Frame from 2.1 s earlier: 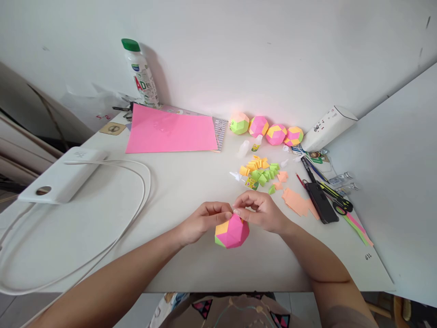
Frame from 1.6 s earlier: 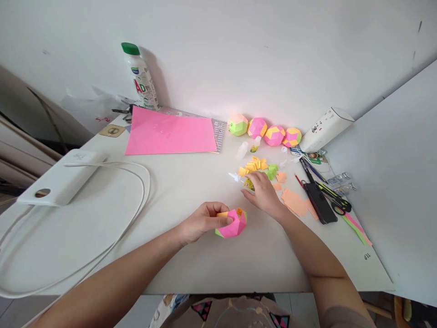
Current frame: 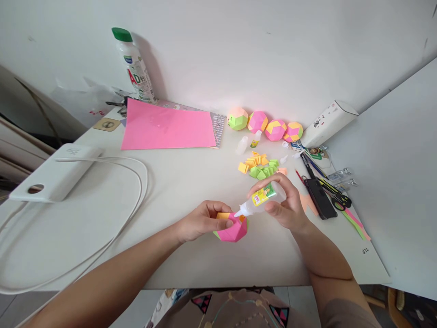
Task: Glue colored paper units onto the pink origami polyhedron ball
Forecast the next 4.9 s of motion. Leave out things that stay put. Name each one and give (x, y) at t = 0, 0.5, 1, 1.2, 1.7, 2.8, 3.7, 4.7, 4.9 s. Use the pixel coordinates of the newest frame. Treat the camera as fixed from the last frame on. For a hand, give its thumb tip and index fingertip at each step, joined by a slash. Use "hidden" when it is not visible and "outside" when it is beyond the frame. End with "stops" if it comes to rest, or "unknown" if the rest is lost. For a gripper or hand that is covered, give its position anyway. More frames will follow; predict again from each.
unfinished pink origami ball: (231, 228) (231, 229) (231, 230) (231, 230) (230, 228) (233, 232) (234, 231) (232, 221) (231, 219)
clear glue bottle with yellow-green label: (262, 198) (263, 199) (263, 200) (262, 199) (264, 195) (242, 187) (246, 181) stops
folded yellow-orange paper unit: (242, 168) (242, 168) (242, 168) (242, 168) (242, 168) (242, 168) (248, 174) (243, 194) (243, 197)
left hand: (234, 224)/(234, 221) (233, 225)/(234, 223) (234, 227)/(234, 223) (234, 226)/(234, 222) (233, 225)/(233, 222) (234, 227)/(229, 227) (232, 227)/(227, 228) (231, 219)/(229, 222) (230, 217)/(228, 222)
right hand: (265, 207)/(261, 192) (264, 210)/(260, 195) (264, 209)/(261, 197) (263, 207)/(259, 194) (261, 198)/(261, 192) (239, 181)/(240, 177) (248, 174)/(243, 179) (243, 193)/(240, 188) (243, 194)/(238, 190)

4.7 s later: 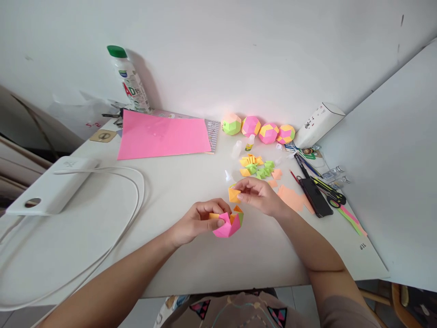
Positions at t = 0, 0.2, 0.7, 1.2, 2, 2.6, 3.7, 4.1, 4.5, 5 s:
unfinished pink origami ball: (227, 223) (226, 221) (227, 214) (224, 205) (228, 214) (228, 213) (228, 213) (227, 212) (228, 212) (230, 225)
clear glue bottle with yellow-green label: (236, 183) (236, 183) (238, 185) (252, 171) (253, 186) (254, 187) (258, 178) (257, 183) (252, 171) (238, 183)
folded yellow-orange paper unit: (234, 195) (234, 198) (226, 186) (217, 179) (221, 186) (223, 187) (224, 186) (223, 185) (225, 186) (236, 203)
left hand: (226, 221)/(224, 224) (225, 219)/(223, 224) (223, 214)/(225, 217) (220, 205)/(220, 207) (224, 216)/(226, 219) (224, 217)/(225, 220) (223, 216)/(224, 218) (222, 214)/(223, 217) (222, 214)/(223, 218) (225, 225)/(225, 229)
right hand: (237, 195)/(234, 190) (238, 196)/(233, 193) (235, 190)/(237, 181) (255, 169)/(253, 165) (254, 190)/(254, 185) (254, 190)/(254, 185) (262, 173)/(260, 171) (257, 184)/(257, 178) (253, 171)/(258, 170) (240, 182)/(241, 188)

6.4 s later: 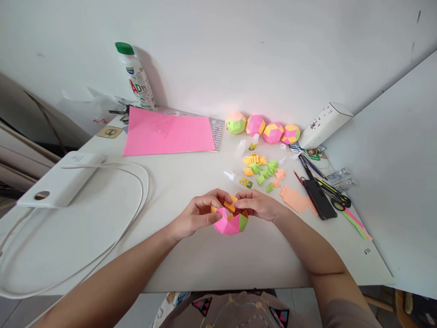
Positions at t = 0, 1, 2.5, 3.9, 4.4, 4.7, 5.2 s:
unfinished pink origami ball: (230, 221) (240, 213) (223, 197) (223, 196) (220, 195) (218, 195) (217, 195)
folded yellow-orange paper unit: (231, 204) (256, 179) (234, 196) (231, 199) (232, 201) (233, 203) (234, 205)
left hand: (223, 214)/(221, 218) (226, 202)/(236, 196) (217, 192)/(228, 189) (219, 192)/(226, 187) (217, 194)/(222, 184) (216, 200)/(219, 182) (213, 200)/(215, 179)
right hand: (233, 204)/(238, 209) (257, 181)/(259, 191) (234, 202)/(239, 202) (238, 193)/(232, 200) (239, 198)/(243, 200) (239, 200)/(244, 204) (240, 201)/(245, 206)

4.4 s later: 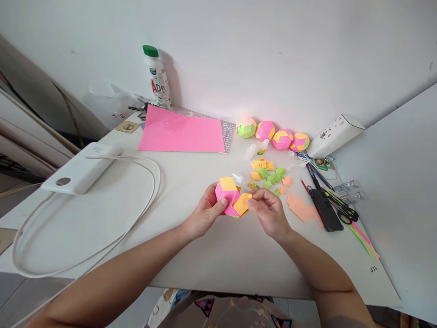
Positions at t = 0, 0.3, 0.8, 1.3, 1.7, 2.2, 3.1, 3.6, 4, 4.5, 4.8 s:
left hand: (228, 196)/(231, 187) (227, 202)/(229, 184) (224, 202)/(225, 181) (224, 202)/(225, 182) (225, 203)/(224, 182) (224, 205)/(224, 182) (224, 204)/(223, 182) (223, 204)/(224, 181) (223, 203)/(223, 181) (225, 197)/(224, 178) (226, 195)/(223, 177)
right hand: (249, 202)/(252, 204) (248, 204)/(253, 208) (249, 205)/(254, 210) (249, 205)/(254, 209) (247, 206)/(250, 207) (247, 209)/(252, 211) (246, 208)/(251, 211) (247, 210)/(250, 211) (247, 211)/(250, 212) (246, 210)/(245, 207) (244, 211)/(246, 211)

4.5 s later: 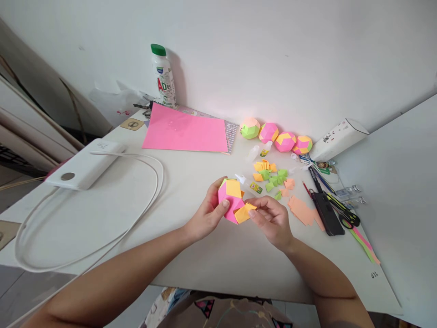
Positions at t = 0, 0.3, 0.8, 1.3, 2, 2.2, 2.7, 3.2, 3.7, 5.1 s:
unfinished pink origami ball: (231, 200) (231, 201) (230, 203) (230, 204) (232, 204) (232, 205) (231, 206) stops
left hand: (229, 197)/(228, 178) (230, 195)/(226, 177) (233, 197)/(228, 180) (233, 197)/(228, 180) (234, 199)/(230, 183) (235, 200)/(231, 183) (238, 201)/(234, 187) (237, 203)/(236, 188) (233, 195)/(233, 184) (226, 191)/(232, 198)
right hand: (250, 211)/(249, 208) (248, 213)/(250, 213) (244, 210)/(245, 210) (238, 212)/(241, 213) (236, 214)/(238, 219) (236, 215)/(237, 217) (233, 216)/(236, 222) (235, 214)/(237, 222) (242, 204)/(242, 217) (228, 222)/(228, 217)

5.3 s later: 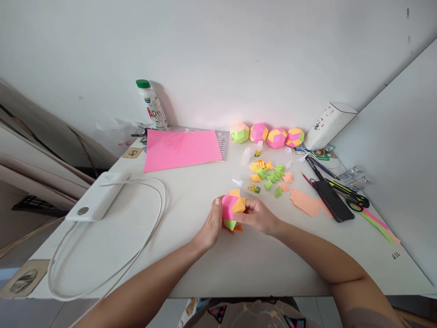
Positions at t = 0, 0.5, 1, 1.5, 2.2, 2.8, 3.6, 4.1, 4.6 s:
unfinished pink origami ball: (232, 210) (239, 206) (243, 223) (243, 226) (242, 228) (247, 225) (240, 219) (241, 221) (243, 225)
folded yellow-orange paper unit: (239, 206) (251, 197) (246, 216) (242, 218) (240, 220) (243, 225) (240, 216) (242, 216) (249, 226)
left hand: (220, 197)/(236, 200) (224, 193)/(243, 194) (238, 214)/(237, 211) (243, 226)/(241, 227) (242, 230)/(237, 230) (237, 233)/(237, 232) (240, 223)/(238, 205) (236, 214)/(237, 212) (242, 225)/(236, 228)
right hand: (233, 217)/(231, 216) (253, 208)/(244, 203) (250, 230)/(246, 226) (246, 230)/(245, 226) (238, 225)/(242, 224) (253, 223)/(245, 216) (247, 217)/(241, 210) (244, 216)/(242, 209) (258, 179)/(257, 181)

